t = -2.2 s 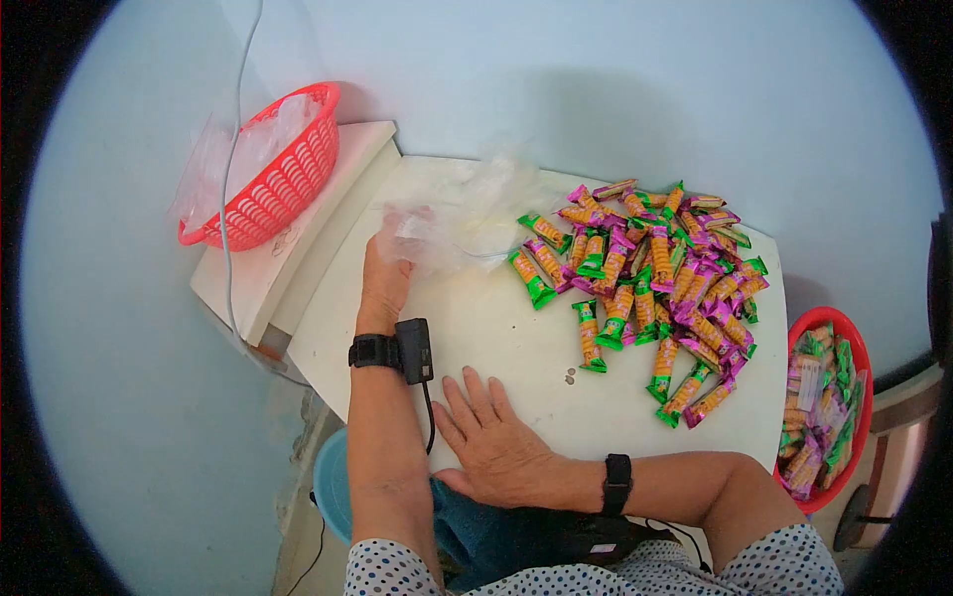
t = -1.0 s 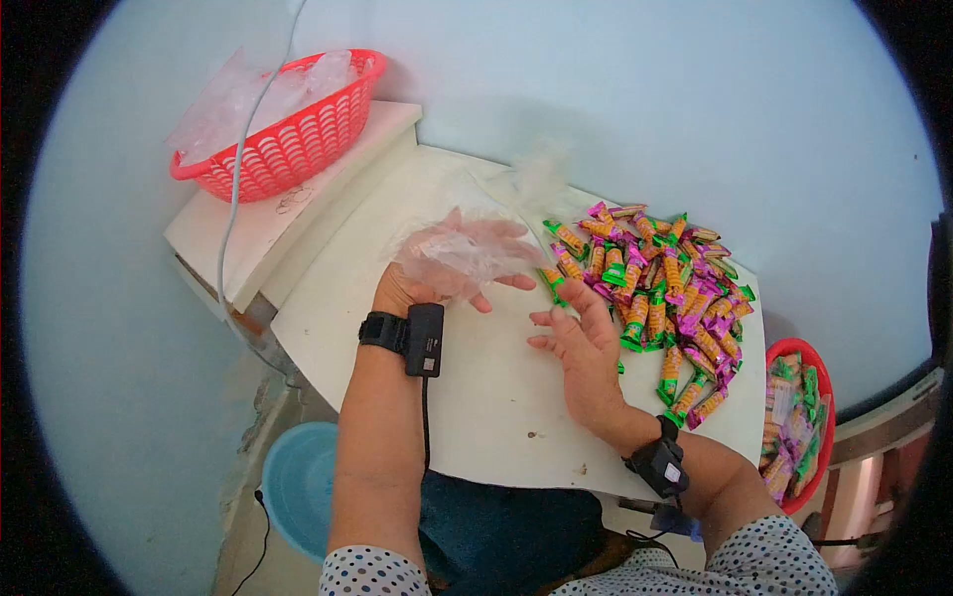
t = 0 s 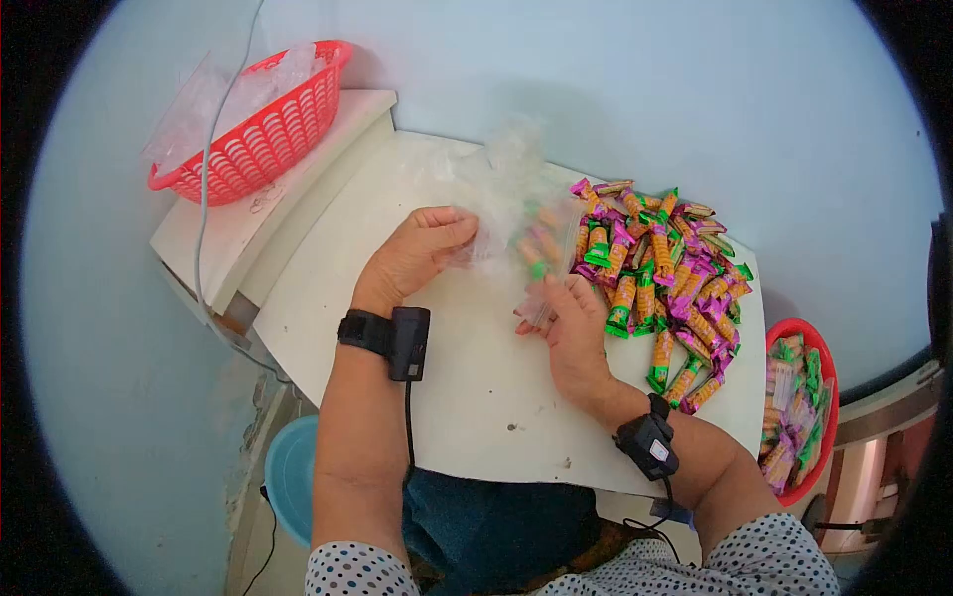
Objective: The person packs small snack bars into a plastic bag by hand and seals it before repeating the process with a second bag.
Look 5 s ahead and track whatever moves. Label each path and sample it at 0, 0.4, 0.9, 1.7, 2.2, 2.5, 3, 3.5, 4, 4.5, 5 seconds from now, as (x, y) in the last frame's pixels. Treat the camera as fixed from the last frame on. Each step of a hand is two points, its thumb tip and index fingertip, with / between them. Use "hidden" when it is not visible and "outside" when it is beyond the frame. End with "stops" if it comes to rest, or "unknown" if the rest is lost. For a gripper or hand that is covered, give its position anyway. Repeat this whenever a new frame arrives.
clear plastic zip bag: (514, 250) (495, 256) (491, 265) (486, 277) (489, 271) (481, 278) (490, 281) (498, 301) (478, 322) (457, 379) (413, 366)
left hand: (472, 220)/(484, 229) (423, 192)/(444, 211) (436, 204)/(441, 212) (435, 196)/(440, 206) (439, 199)/(444, 219) (414, 197)/(411, 223) (461, 196)/(436, 181) (525, 187)/(516, 164) (368, 289)/(365, 291) (381, 363)/(389, 354) (340, 332)/(322, 322)
right hand: (549, 275)/(545, 289) (534, 289)/(532, 306) (527, 309)/(534, 298) (531, 292)/(521, 320) (544, 284)/(528, 307) (532, 291)/(520, 317) (515, 303)/(513, 320) (521, 299)/(518, 315) (517, 306)/(517, 333) (505, 337)/(504, 360) (471, 351)/(470, 370)

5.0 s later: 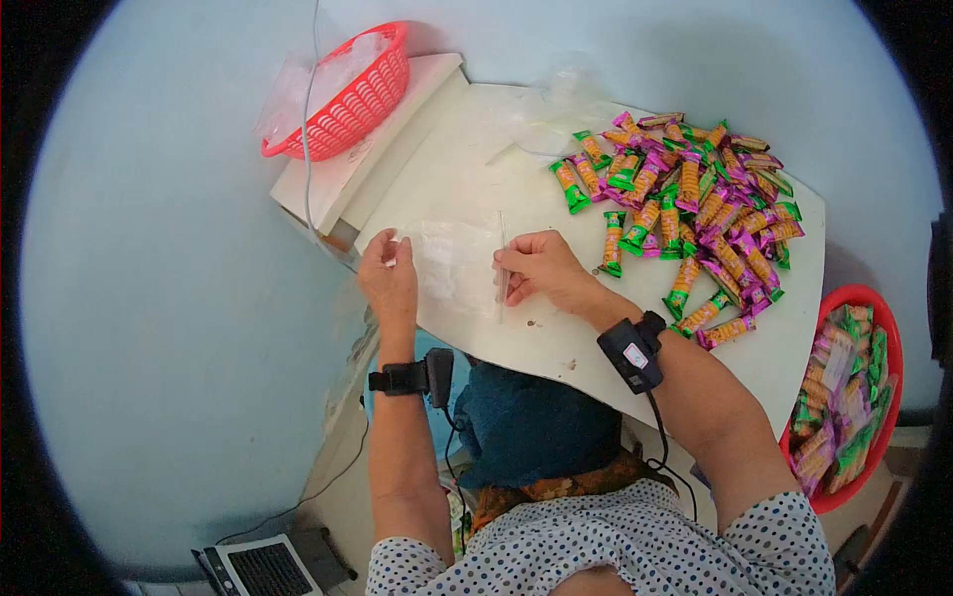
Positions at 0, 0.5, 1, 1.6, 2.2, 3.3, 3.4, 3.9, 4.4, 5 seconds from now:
clear plastic zip bag: (454, 265) (471, 246) (473, 242) (477, 240) (490, 236) (480, 250) (481, 249) (487, 246) (467, 256) (466, 254)
green-wrapped snack bar: (642, 225) (642, 225) (642, 225) (642, 225) (642, 225) (642, 225) (642, 225) (642, 225) (646, 212) (592, 239)
left hand: (404, 240)/(393, 234) (511, 279)/(493, 261) (483, 272)/(482, 269) (479, 268)/(472, 256) (493, 264)/(492, 257) (497, 271)/(489, 259) (496, 272)/(490, 260) (495, 274)/(493, 270) (496, 279)/(494, 273) (500, 281)/(496, 267)
right hand: (495, 254)/(497, 271) (495, 248)/(499, 263) (490, 259)/(502, 269) (503, 247)/(511, 240) (520, 244)/(522, 209) (526, 238)/(518, 231) (526, 239)/(519, 233) (525, 256)/(533, 213) (608, 273)/(607, 244) (593, 251)/(592, 231)

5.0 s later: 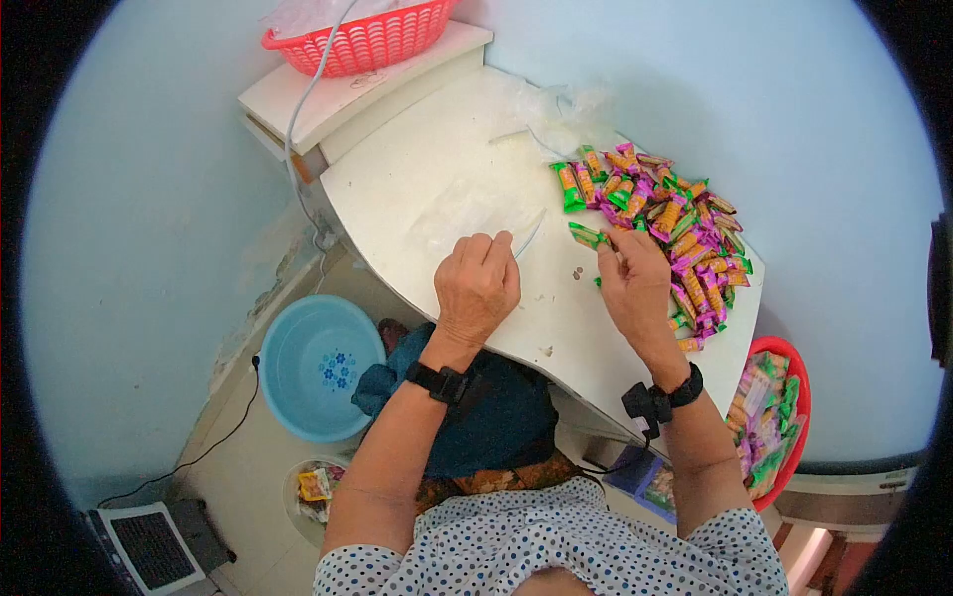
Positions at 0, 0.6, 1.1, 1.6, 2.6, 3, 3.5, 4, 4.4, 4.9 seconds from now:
clear plastic zip bag: (476, 216) (475, 226) (486, 218) (512, 242) (523, 250) (522, 246) (521, 244) (522, 245) (516, 242) (513, 243)
green-wrapped snack bar: (594, 238) (533, 257) (557, 245) (511, 265) (491, 265) (488, 264) (488, 265) (487, 263) (486, 264) (479, 267)
green-wrapped snack bar: (610, 276) (610, 276) (610, 276) (610, 276) (610, 276) (607, 288) (584, 290) (550, 276) (521, 265) (505, 260)
left hand: (502, 253)/(506, 237) (506, 254)/(511, 236) (500, 244)/(501, 231) (528, 275)/(534, 264) stops
right hand: (606, 247)/(608, 230) (563, 265)/(557, 256) (591, 253)/(587, 250) (541, 281)/(537, 276) (614, 283)/(614, 271) (629, 289)/(634, 277) (605, 297)/(614, 291) (566, 289)/(572, 286) (546, 291)/(545, 277) (540, 291)/(532, 278)

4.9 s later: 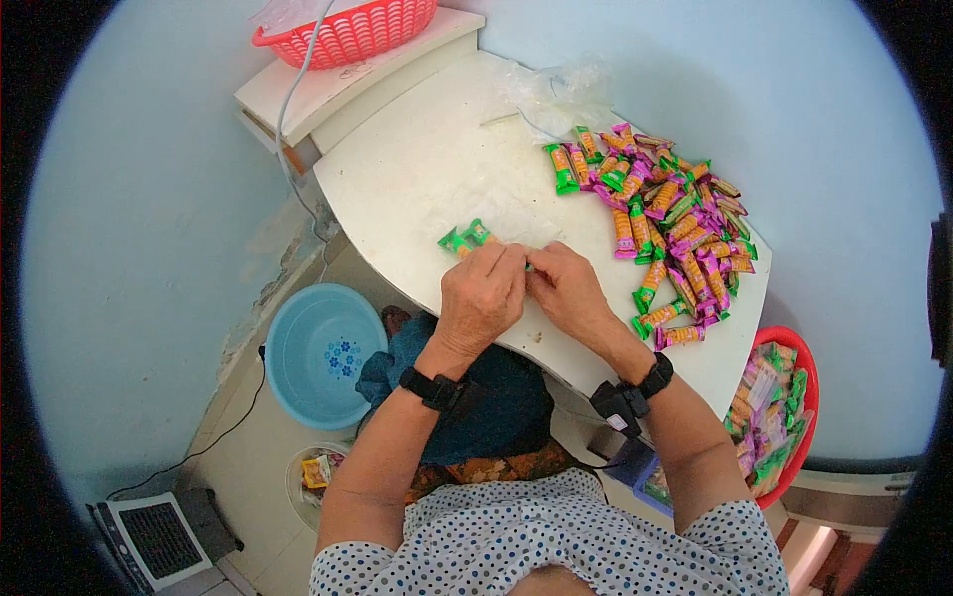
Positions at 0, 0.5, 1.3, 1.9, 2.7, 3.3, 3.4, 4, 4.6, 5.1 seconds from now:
green-wrapped snack bar: (493, 244) (503, 241) (500, 239) (497, 238) (495, 238) (496, 235) (498, 234) (514, 233) (500, 234) (486, 233)
green-wrapped snack bar: (640, 228) (640, 228) (636, 227) (580, 264) (531, 240) (513, 228) (515, 228) (529, 228) (520, 225) (513, 225)
green-wrapped snack bar: (651, 283) (651, 283) (651, 283) (651, 283) (651, 283) (651, 283) (651, 283) (651, 283) (644, 283) (626, 276)
right hand: (529, 276)/(521, 262) (567, 250)/(566, 235) (649, 242)/(656, 237) (589, 287)/(600, 266) (543, 261)/(559, 239) (542, 253)/(547, 222) (546, 252)/(547, 227) (552, 252)/(550, 230) (633, 303)/(649, 283) (639, 310)/(634, 271)

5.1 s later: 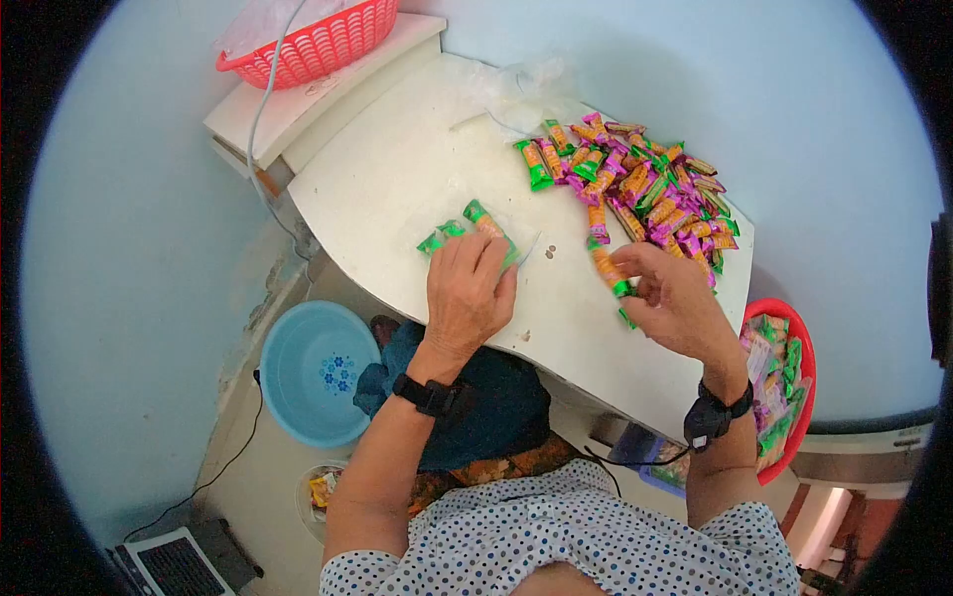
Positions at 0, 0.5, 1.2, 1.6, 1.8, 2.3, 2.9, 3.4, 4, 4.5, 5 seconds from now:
clear plastic zip bag: (478, 232) (473, 234) (468, 227) (473, 229) (474, 227) (479, 225) (484, 229) (499, 227) (493, 229) (486, 229) (477, 227)
green-wrapped snack bar: (490, 228) (485, 226) (476, 218) (477, 217) (479, 213) (498, 217) (500, 216) (510, 214) (504, 216) (501, 219) (494, 219)
green-wrapped snack bar: (608, 268) (537, 271) (515, 247) (498, 228) (501, 224) (485, 221) (492, 223) (504, 221) (500, 225) (490, 227) (475, 226)
left hand: (506, 270)/(504, 241) (506, 261)/(503, 252) (505, 261)/(510, 244) (511, 265)/(518, 250) (508, 267)/(515, 243) (506, 269)/(515, 243) (505, 268)/(519, 248) (510, 267)/(524, 234) (507, 272)/(516, 244) (499, 270)/(514, 239) (493, 270)/(512, 248)
right hand: (624, 300)/(616, 261) (557, 289)/(539, 271) (533, 265)/(537, 221) (528, 243)/(520, 214) (526, 235)/(522, 228) (531, 233)/(526, 223) (528, 248)/(523, 226) (538, 238)/(531, 223) (542, 243)/(525, 217) (531, 250)/(518, 224) (526, 246)/(520, 231)

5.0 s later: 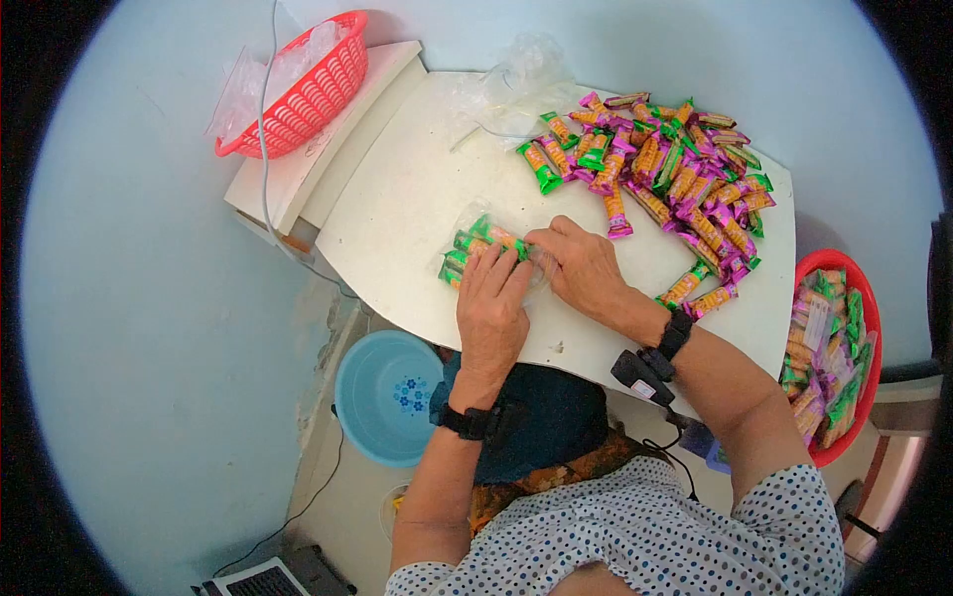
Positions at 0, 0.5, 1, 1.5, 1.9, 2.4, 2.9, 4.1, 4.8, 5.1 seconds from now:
clear plastic zip bag: (488, 249) (494, 250) (494, 250) (490, 247) (495, 253) (498, 265) (490, 263) (494, 275) (502, 267) (512, 269)
green-wrapped snack bar: (482, 250) (488, 245) (490, 244) (489, 242) (492, 246) (491, 256) (484, 257) (488, 270) (493, 261) (502, 260)
green-wrapped snack bar: (682, 286) (682, 286) (682, 286) (682, 286) (682, 286) (682, 286) (661, 281) (515, 293) hidden hidden
left hand: (512, 288)/(526, 263) (501, 289)/(498, 253) (503, 288)/(508, 262) (502, 285)/(510, 260) (523, 290)/(522, 276) (528, 294)/(527, 289) (533, 295)/(530, 286) (537, 314)/(530, 307) (535, 304)/(532, 294) (537, 304)/(534, 296)
right hand: (543, 255)/(534, 242) (541, 251)/(542, 244) (541, 255)/(537, 235) (539, 261)/(537, 239) (542, 255)/(542, 233) (668, 252)/(657, 234) (689, 282)/(687, 266) (551, 306)/(543, 300) (537, 307)/(531, 305) (539, 305)/(534, 303)

